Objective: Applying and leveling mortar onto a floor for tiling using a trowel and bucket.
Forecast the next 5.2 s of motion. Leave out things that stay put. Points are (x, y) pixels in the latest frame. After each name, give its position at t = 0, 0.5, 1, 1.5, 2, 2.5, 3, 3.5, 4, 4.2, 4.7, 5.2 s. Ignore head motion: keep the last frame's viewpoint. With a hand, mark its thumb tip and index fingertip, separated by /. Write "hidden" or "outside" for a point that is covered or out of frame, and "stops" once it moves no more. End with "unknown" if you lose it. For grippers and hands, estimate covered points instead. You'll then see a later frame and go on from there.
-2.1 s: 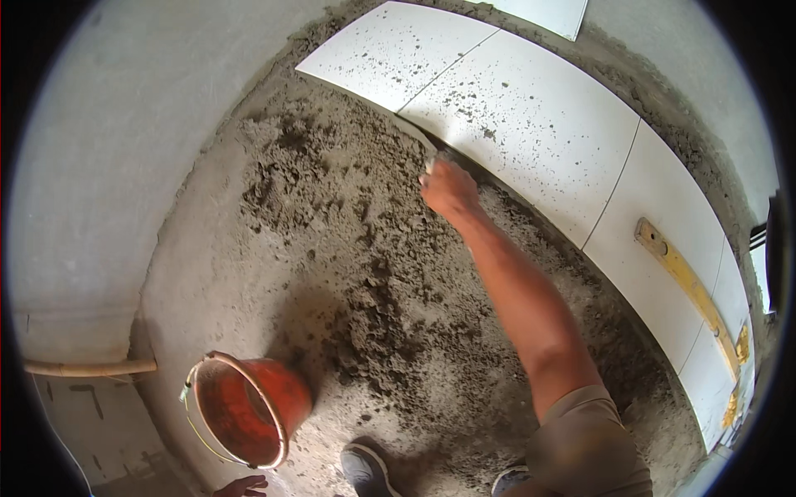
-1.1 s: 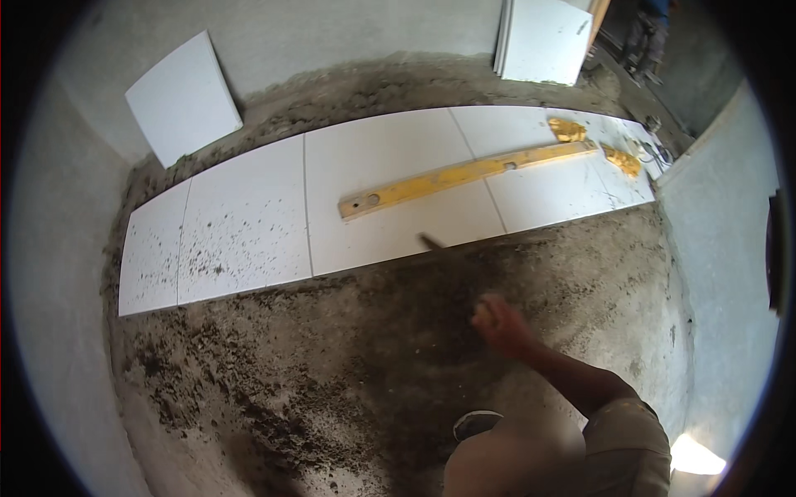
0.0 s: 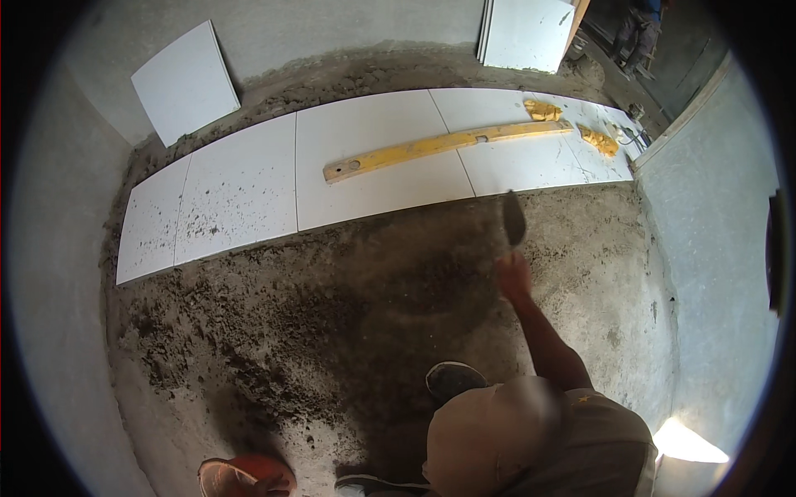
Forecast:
metal trowel with wooden handle: (514, 224) (425, 235) (362, 262) (433, 275) (337, 315) (452, 241) (289, 281) (386, 224) (344, 227) (296, 264) (262, 273) (234, 298)
left hand: outside/(274, 474) outside/(273, 470) outside/(264, 474) outside/(272, 478) outside/(295, 486) outside outside outside/(266, 496) outside/(262, 490) outside/(262, 492) outside/(259, 493) outside
right hand: (493, 261)/(502, 261) (420, 288)/(429, 264) (395, 319)/(397, 300) (443, 313)/(454, 304) (362, 342)/(374, 324) (431, 281)/(436, 271) (315, 314)/(324, 299) (409, 244)/(408, 229) (371, 251)/(375, 233) (333, 272)/(337, 256) (295, 283)/(293, 269) (269, 311)/(266, 297)

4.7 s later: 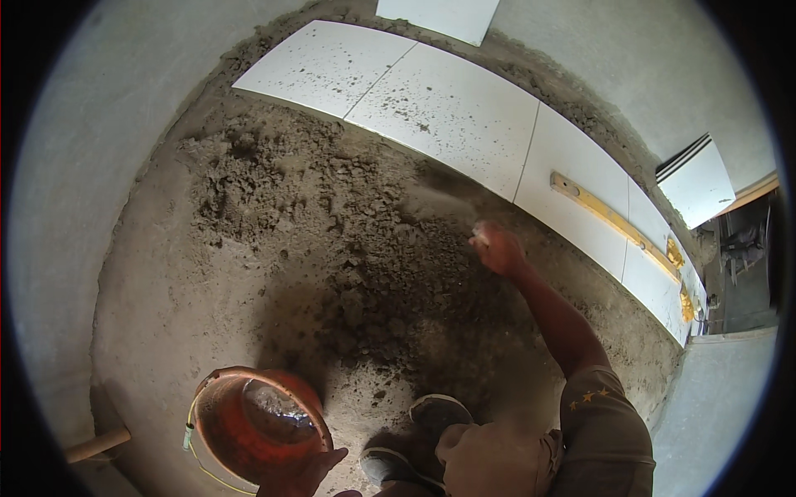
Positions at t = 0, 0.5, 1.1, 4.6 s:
metal trowel with wooden handle: (446, 205) (407, 205) (553, 261) (539, 301)
orange bucket with yellow handle: (262, 424) (262, 424) (262, 424) (152, 324)
left hand: (337, 485)/(323, 447) (350, 495)/(336, 457) outside/(335, 472) (162, 363)/(176, 360)
right hand: (476, 240)/(480, 227) (440, 246)/(443, 231) (536, 295)/(546, 289) (528, 340)/(527, 340)

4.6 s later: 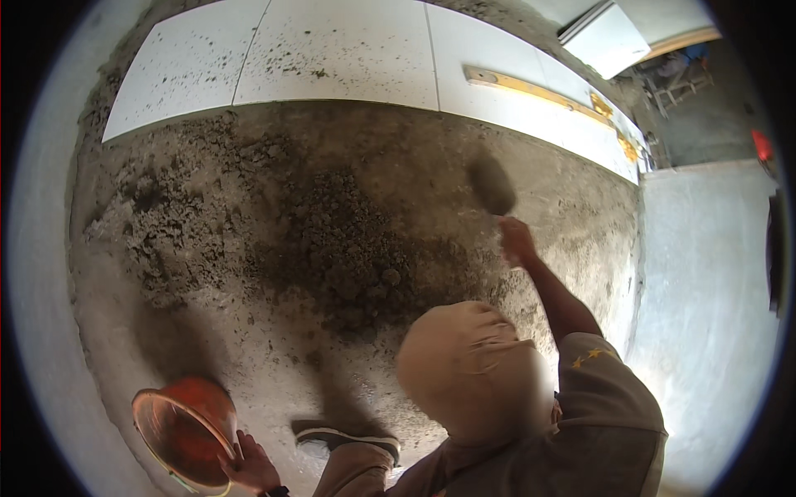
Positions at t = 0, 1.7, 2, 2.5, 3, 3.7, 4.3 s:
metal trowel with wooden handle: (494, 189) (529, 266) (364, 248) (401, 351) (334, 309) (309, 268) (278, 302)
orange bucket with yellow handle: (187, 430) (193, 416) (188, 429) (190, 428) (182, 415) (154, 382) (160, 396)
left hand: (220, 453)/(226, 439) (222, 462)/(229, 443) (223, 458)/(227, 439) (231, 467)/(234, 455) (237, 487)/(230, 469) (190, 440)/(196, 443) (189, 436)/(200, 437)
right hand: (500, 228)/(499, 227) (465, 277)/(469, 273) (373, 288)/(384, 282) (413, 371)/(420, 355) (370, 337)/(374, 320) (346, 290)/(356, 277) (308, 324)/(316, 310)

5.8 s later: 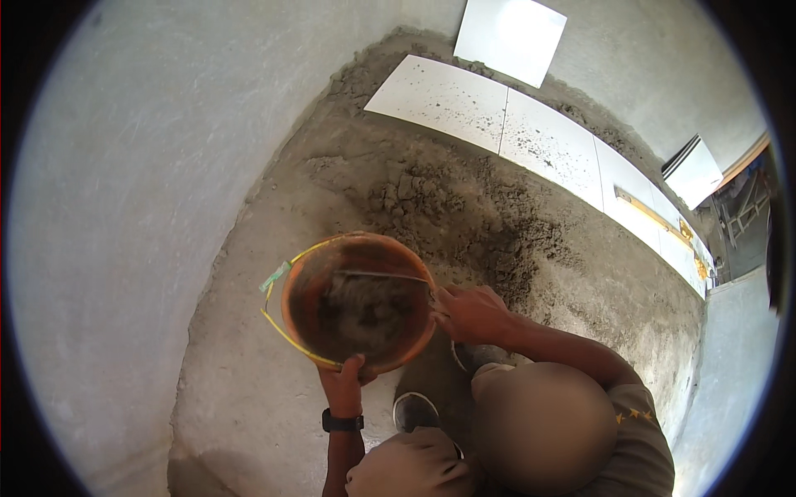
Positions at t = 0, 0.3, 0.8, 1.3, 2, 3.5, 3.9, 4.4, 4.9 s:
metal trowel with wooden handle: (388, 277) (452, 233) (553, 259) (456, 224) (574, 235) (509, 284) (467, 244) (471, 223) (464, 253)
orange bucket with yellow handle: (359, 303) (359, 308) (332, 332) (346, 323) (342, 320) (344, 323) (351, 319) (351, 317) (345, 325)
left hand: (362, 356)/(344, 339) (356, 365)/(344, 352) (320, 377)/(320, 373) (332, 373)/(323, 361) (328, 365)/(323, 358) (321, 367)/(316, 355) (328, 362)/(319, 351) (328, 361)/(319, 350) (322, 369)/(315, 357)
right hand: (440, 314)/(447, 301) (483, 279)/(486, 266) (558, 273)/(553, 281) (495, 267)/(489, 272) (563, 253)/(560, 260) (516, 309)/(511, 316) (493, 280)/(485, 287) (486, 277)/(491, 268) (480, 279)/(480, 286)

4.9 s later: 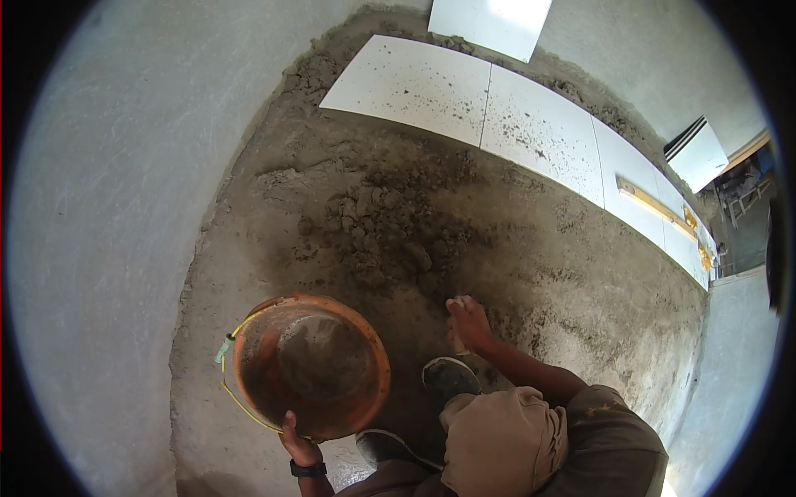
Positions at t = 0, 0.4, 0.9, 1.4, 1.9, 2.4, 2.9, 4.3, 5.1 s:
metal trowel with wooden handle: (438, 273) (418, 259) (382, 259) (508, 337) (377, 256) (329, 360) (342, 317) (268, 328) (375, 232)
orange bucket with yellow handle: (311, 365) (313, 367) (311, 367) (313, 368) (316, 366) (318, 365) (315, 365) (275, 373) (261, 357)
left hand: (290, 416)/(286, 398) (292, 415)/(289, 399) (294, 418)/(289, 400) (291, 419)/(291, 403) (292, 418)/(295, 403) (295, 415)/(294, 399) (282, 412)/(274, 396) (238, 415)/(225, 400) (233, 402)/(223, 387)
right hand: (456, 303)/(458, 309) (442, 305)/(443, 311) (433, 344)/(438, 314) (510, 383)/(513, 374) (394, 295)/(399, 304) (405, 386)/(403, 364) (419, 351)/(411, 329) (325, 330)/(327, 303) (435, 290)/(437, 262)

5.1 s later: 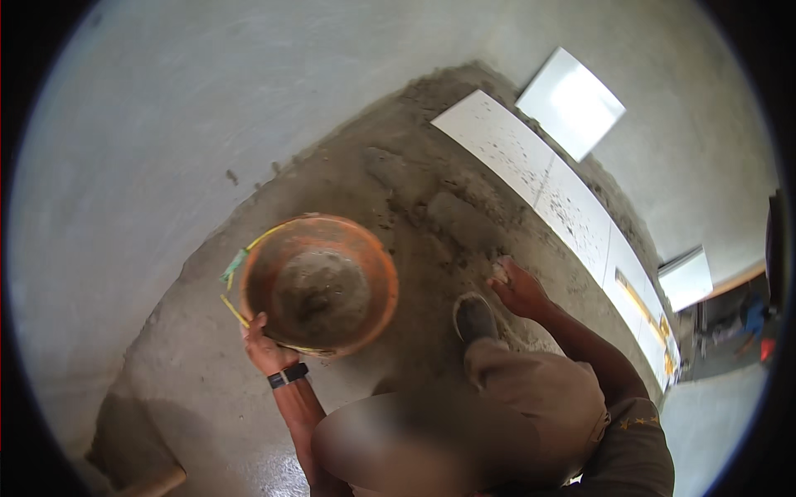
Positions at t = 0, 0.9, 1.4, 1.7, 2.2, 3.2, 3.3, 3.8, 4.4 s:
metal trowel with wooden handle: (465, 225) (465, 228) (371, 190) (316, 232) (326, 207) (451, 261) (423, 224) (382, 189) (453, 207)
orange bucket with yellow handle: (318, 285) (294, 267) (317, 239) (320, 234) (320, 234) (294, 259) (296, 255) (318, 236) (296, 257)
left hand: (263, 316)/(254, 299) (247, 294)/(235, 283) (273, 263)/(247, 246) (276, 257)/(249, 240) (273, 247)/(252, 227) (250, 276)/(231, 268) (249, 275)/(230, 265) (273, 252)/(247, 238) (250, 279)/(231, 269)
right hand: (493, 283)/(499, 265) (468, 256)/(470, 259) (424, 221)/(418, 218) (370, 237)/(356, 228) (399, 228)/(380, 211) (475, 289)/(477, 294) (441, 249)/(442, 263) (425, 227)/(424, 212) (466, 253)/(471, 248)

